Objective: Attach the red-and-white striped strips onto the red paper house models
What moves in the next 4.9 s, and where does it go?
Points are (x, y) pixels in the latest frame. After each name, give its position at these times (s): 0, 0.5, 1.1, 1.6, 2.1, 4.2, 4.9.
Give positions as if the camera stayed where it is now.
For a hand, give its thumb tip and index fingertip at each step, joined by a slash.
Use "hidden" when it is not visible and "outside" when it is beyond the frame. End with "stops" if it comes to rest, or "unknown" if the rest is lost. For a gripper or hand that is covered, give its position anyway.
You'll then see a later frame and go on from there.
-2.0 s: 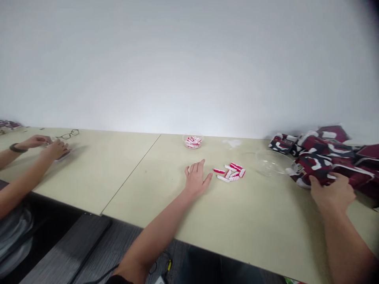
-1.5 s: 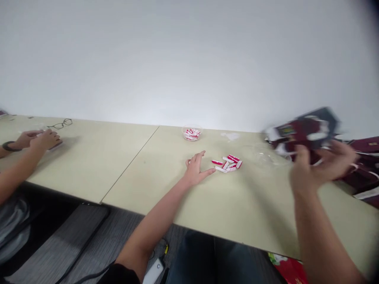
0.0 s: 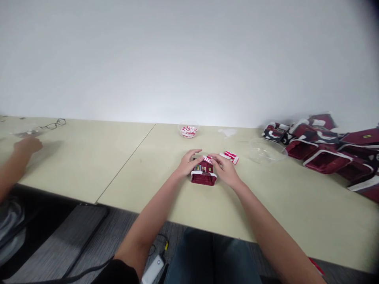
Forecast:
red paper house model: (204, 173) (203, 172) (203, 172) (204, 172) (204, 172) (76, 140) (76, 140)
red paper house model: hidden hidden hidden hidden hidden (233, 147) (198, 163)
red-and-white striped strip: (208, 160) (201, 162) (200, 163) (200, 163) (201, 162) hidden hidden
left hand: (203, 158)/(202, 153) (200, 160)/(199, 160) (198, 163)/(198, 161) (190, 164)/(197, 161) (187, 164)/(196, 163) (194, 156)/(195, 148) (196, 162)/(196, 152)
right hand: (211, 159)/(207, 157) (206, 163)/(203, 162) (206, 163)/(201, 162) (207, 163)/(203, 164) (212, 163)/(203, 165) (239, 154)/(252, 139) (223, 164)/(220, 159)

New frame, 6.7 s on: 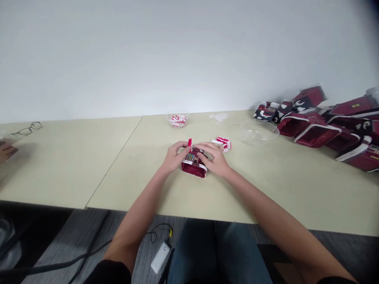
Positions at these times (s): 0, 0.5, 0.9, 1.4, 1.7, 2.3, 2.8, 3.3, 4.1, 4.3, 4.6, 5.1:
red paper house model: (195, 163) (195, 163) (195, 163) (195, 164) (194, 164) (197, 167) (128, 158) (53, 148) hidden hidden hidden hidden
red paper house model: (309, 99) (309, 99) (309, 99) (309, 99) (309, 99) (309, 99) (309, 99) (309, 99) (309, 99) (299, 97) (304, 82) (202, 153)
red-and-white striped strip: (189, 144) (195, 151) (194, 151) (194, 152) (194, 153) hidden hidden hidden hidden hidden hidden hidden
left hand: (190, 147)/(190, 147) (192, 151)/(193, 149) (189, 151)/(191, 150) (190, 150)/(191, 150) (182, 152)/(192, 151) (198, 151)/(198, 148) (137, 163)/(125, 144) (199, 153)/(189, 131) (203, 158)/(202, 142) (203, 158)/(201, 142) (203, 157)/(197, 141) (202, 170)/(184, 138)
right hand: (199, 152)/(193, 147) (198, 152)/(196, 152) (198, 153)/(196, 153) (201, 154)/(197, 154) (206, 154)/(197, 155) (208, 160)/(194, 155) (218, 149)/(211, 139) (222, 146)/(218, 138) (286, 102)/(320, 77) (283, 104)/(315, 79) (279, 98)/(324, 59) (213, 135)/(199, 143)

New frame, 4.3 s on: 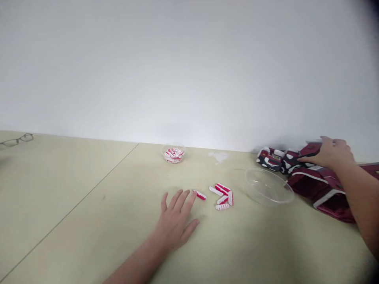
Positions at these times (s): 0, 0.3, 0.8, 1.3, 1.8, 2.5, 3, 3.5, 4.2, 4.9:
red paper house model: (313, 151) (320, 141) (194, 219) (172, 200) (181, 214) (185, 234) stops
red-and-white striped strip: (200, 195) (200, 195) (199, 195) (198, 194) (194, 192) (184, 200) (184, 201) (184, 202) (182, 209) (182, 210)
left hand: (197, 218)/(197, 194) (197, 218)/(192, 190) (192, 252)/(176, 187) (182, 207)/(164, 180) (168, 189)/(166, 181) (180, 202)/(180, 194) (182, 209)/(184, 200) (183, 214)/(180, 200) (178, 211)/(176, 207) (178, 213)/(173, 210)
right hand: (294, 156)/(327, 136) (292, 152)/(340, 122) (213, 193)/(194, 196) (199, 198)/(198, 198) (200, 192)/(195, 189) (187, 203)/(183, 201) (183, 207)/(183, 193) (184, 203)/(185, 195) (186, 212)/(186, 212) (187, 213)/(187, 216)

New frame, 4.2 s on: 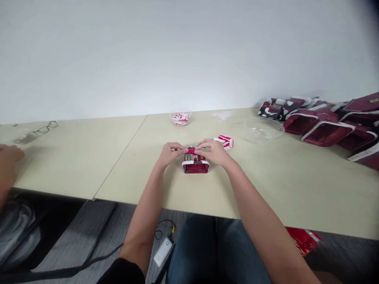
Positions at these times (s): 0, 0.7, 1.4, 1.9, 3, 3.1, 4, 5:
red paper house model: (195, 161) (195, 161) (195, 161) (183, 156) (77, 139) (77, 139) (77, 139) hidden
red paper house model: hidden hidden hidden hidden (327, 131) (332, 126) (199, 157) (201, 160)
red-and-white striped strip: (191, 151) (191, 151) (191, 152) (181, 149) hidden hidden hidden hidden
red-and-white striped strip: hidden hidden hidden hidden hidden hidden (222, 141) (200, 147)
left hand: (189, 151)/(187, 152) (189, 152)/(185, 154) (188, 152)/(184, 156) (175, 150)/(174, 153) (186, 146)/(184, 139) (188, 149)/(186, 142) (189, 147)/(190, 146) (197, 151)/(198, 143)
right hand: (194, 151)/(195, 152) (195, 152)/(196, 154) (196, 152)/(198, 156) (213, 142)/(211, 140) (334, 130)/(332, 129) (342, 126)/(340, 128) (218, 144)/(217, 141) (202, 149)/(199, 148)

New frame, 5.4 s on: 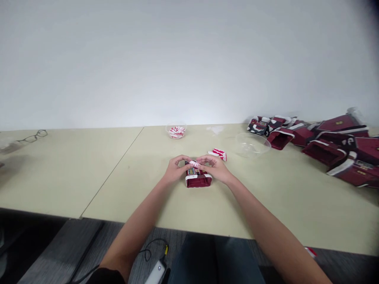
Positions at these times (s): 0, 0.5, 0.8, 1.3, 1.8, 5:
red paper house model: (198, 175) (198, 175) (198, 175) (197, 175) (195, 177) outside
red paper house model: (281, 138) (281, 138) (281, 138) (281, 138) (281, 138) (200, 168)
left hand: (193, 165)/(190, 162) (190, 166)/(187, 167) (189, 167)/(189, 166) (188, 167)/(187, 169) (183, 169)/(188, 169) (199, 185)/(187, 155)
right hand: (197, 167)/(196, 162) (197, 166)/(194, 167) (197, 166)/(195, 166) (198, 167)/(197, 171) (207, 166)/(197, 171) (212, 163)/(216, 167)

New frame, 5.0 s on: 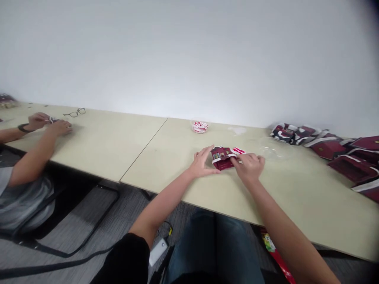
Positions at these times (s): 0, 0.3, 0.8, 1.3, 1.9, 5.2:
red-and-white striped strip: hidden hidden (238, 155) (225, 146) (223, 150) hidden
left hand: (221, 172)/(213, 145) (218, 165)/(216, 152) (220, 169)/(215, 150) (221, 144)/(216, 143) (221, 150)/(218, 149) (222, 165)/(212, 141)
right hand: (236, 155)/(238, 160) (230, 168)/(232, 166) (239, 156)/(239, 156) (225, 148)/(225, 146) (223, 150)/(222, 149) (274, 134)/(281, 136)

